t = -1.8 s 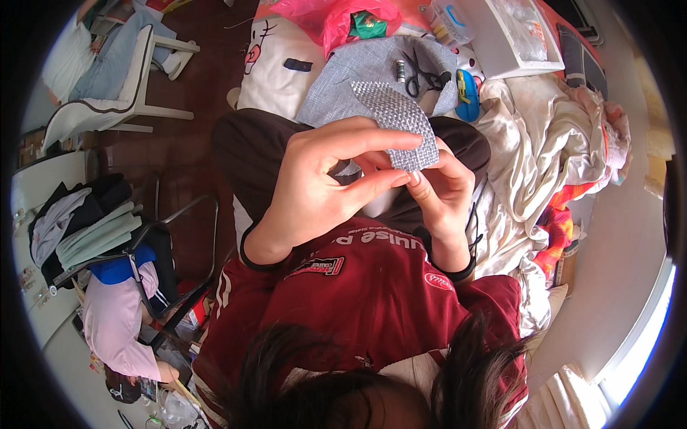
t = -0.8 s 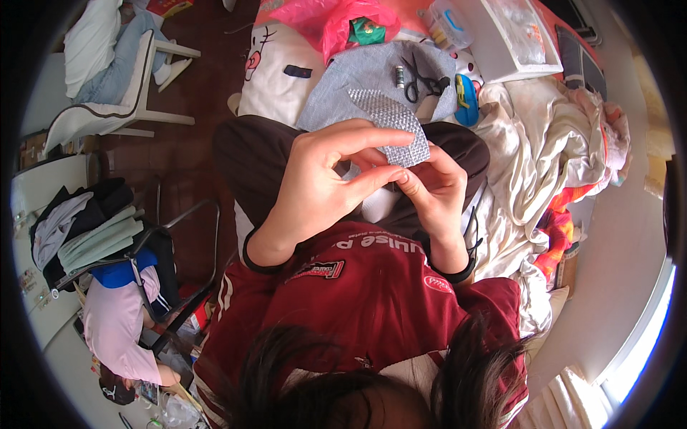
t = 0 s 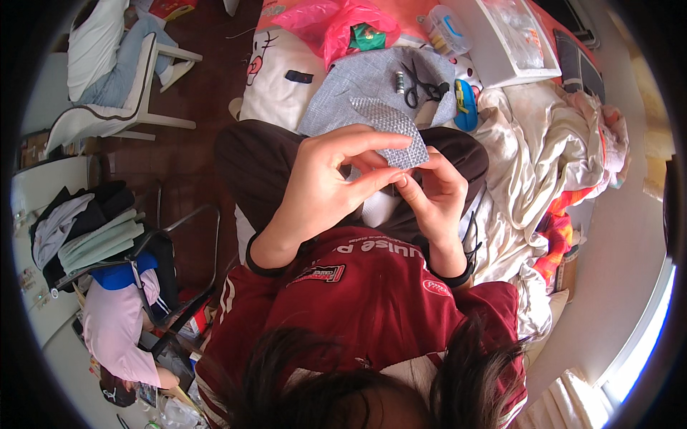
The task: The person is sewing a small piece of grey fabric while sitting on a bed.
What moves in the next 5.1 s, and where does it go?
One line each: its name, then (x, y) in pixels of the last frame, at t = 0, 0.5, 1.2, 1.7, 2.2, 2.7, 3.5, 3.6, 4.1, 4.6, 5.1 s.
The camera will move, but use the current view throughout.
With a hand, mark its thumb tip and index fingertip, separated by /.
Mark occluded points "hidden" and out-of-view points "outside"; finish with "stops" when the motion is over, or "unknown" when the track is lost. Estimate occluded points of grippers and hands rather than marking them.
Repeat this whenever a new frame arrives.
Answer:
sewing needle with thread: (401, 175) (404, 172) (409, 168) (422, 166) (429, 166) (408, 178) (407, 178) (407, 178) (409, 181) (411, 185) (412, 187)

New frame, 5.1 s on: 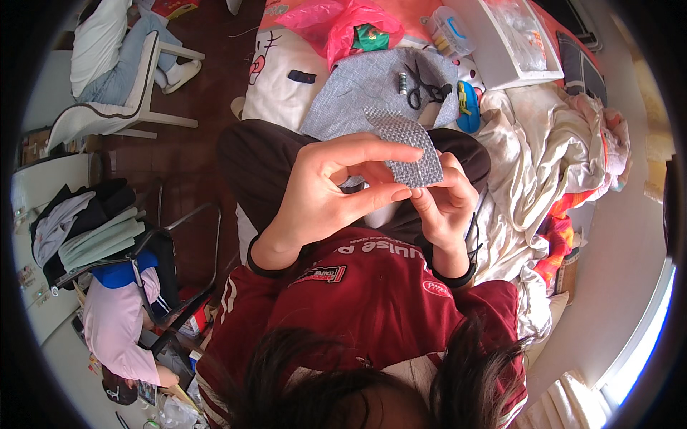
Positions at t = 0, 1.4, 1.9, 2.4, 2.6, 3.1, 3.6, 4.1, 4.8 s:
small grey woven fabric piece: (408, 143) (392, 115) (377, 115) (332, 90) (324, 88) (296, 87) (334, 96) (388, 119) (392, 119)
sewing needle with thread: (415, 189) (412, 143) (436, 155) (566, 176) (584, 211) (587, 237) (574, 179) (415, 153) (411, 161)
left hand: (400, 196)/(413, 156) (390, 154)/(400, 123) (380, 143)/(389, 119) (341, 113)/(346, 96) (332, 112)/(337, 96) (304, 107)/(305, 92) (337, 117)/(344, 97) (380, 162)/(396, 130) (390, 172)/(406, 135)
right hand: (404, 190)/(413, 182) (407, 153)/(421, 134) (492, 154)/(482, 159) (574, 187)/(570, 178) (587, 215)/(581, 207) (589, 243)/(589, 238) (566, 181)/(567, 166) (420, 157)/(431, 153) (425, 168)/(434, 166)

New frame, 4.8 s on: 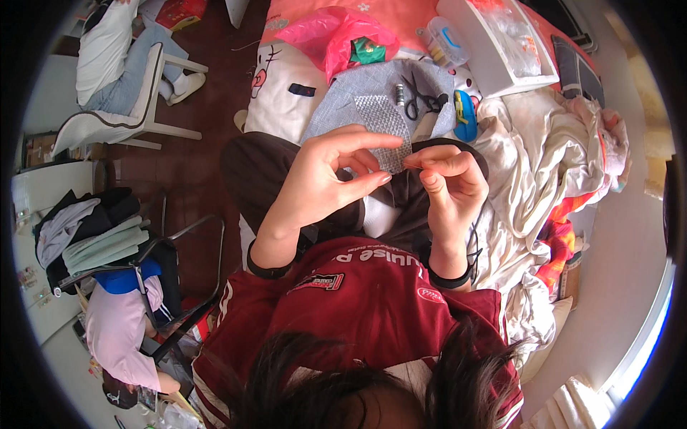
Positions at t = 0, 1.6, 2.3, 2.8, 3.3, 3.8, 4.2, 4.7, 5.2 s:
sewing needle with thread: (403, 168) (398, 180) (394, 171) (387, 167) (391, 167) (390, 167) (399, 165) (396, 164) (422, 156)
right hand: (416, 175)/(426, 173) (397, 189)/(415, 185) (390, 179)/(405, 177) (382, 174)/(396, 168) (392, 179)/(402, 164) (391, 177)/(405, 165) (405, 172)/(415, 173) (398, 174)/(411, 173) (445, 153)/(433, 142)

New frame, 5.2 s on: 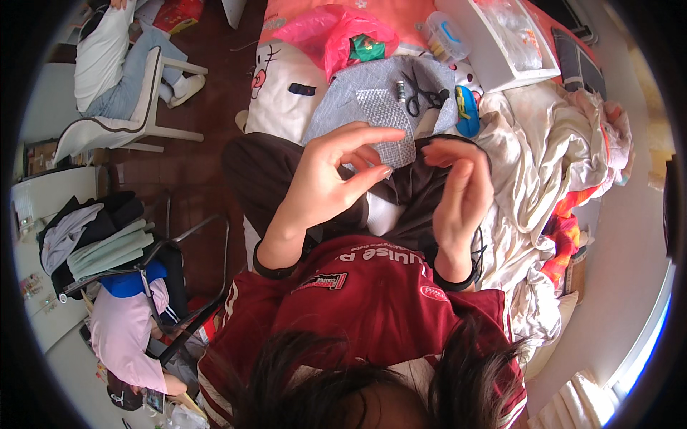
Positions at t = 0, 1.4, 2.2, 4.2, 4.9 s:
small grey woven fabric piece: (390, 125) (334, 128) (284, 122) (376, 131) (381, 132)
sewing needle with thread: (424, 154) (499, 78) (513, 107) (405, 156) (390, 180)
left hand: (384, 173)/(401, 138) (333, 171)/(342, 140) (293, 167)/(295, 133) (372, 180)/(384, 142) (376, 180)/(388, 139)
right hand: (447, 151)/(435, 139) (500, 90)/(502, 89) (504, 108)/(507, 111) (398, 160)/(394, 154) (393, 176)/(386, 174)

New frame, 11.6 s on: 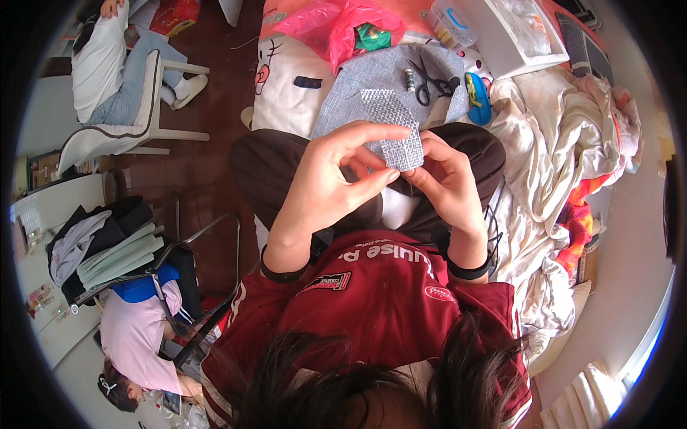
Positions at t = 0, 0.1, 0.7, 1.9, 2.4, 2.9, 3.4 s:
small grey woven fabric piece: (395, 127) (395, 127) (396, 128) (391, 122) (371, 115) (298, 93) (243, 107)
sewing needle with thread: (405, 174) (405, 174) (406, 174) (412, 156) (421, 145) (585, 162) (594, 198)
left hand: (393, 176)/(403, 133) (393, 176)/(403, 133) (395, 177)/(405, 134) (392, 171)/(402, 129) (374, 152)/(381, 118) (305, 115)/(303, 93) (262, 121)/(258, 116)
right hand: (401, 170)/(400, 161) (398, 171)/(398, 163) (402, 173)/(401, 162) (413, 163)/(418, 152) (465, 135)/(459, 131) (586, 167)/(586, 155) (594, 197)/(596, 194)

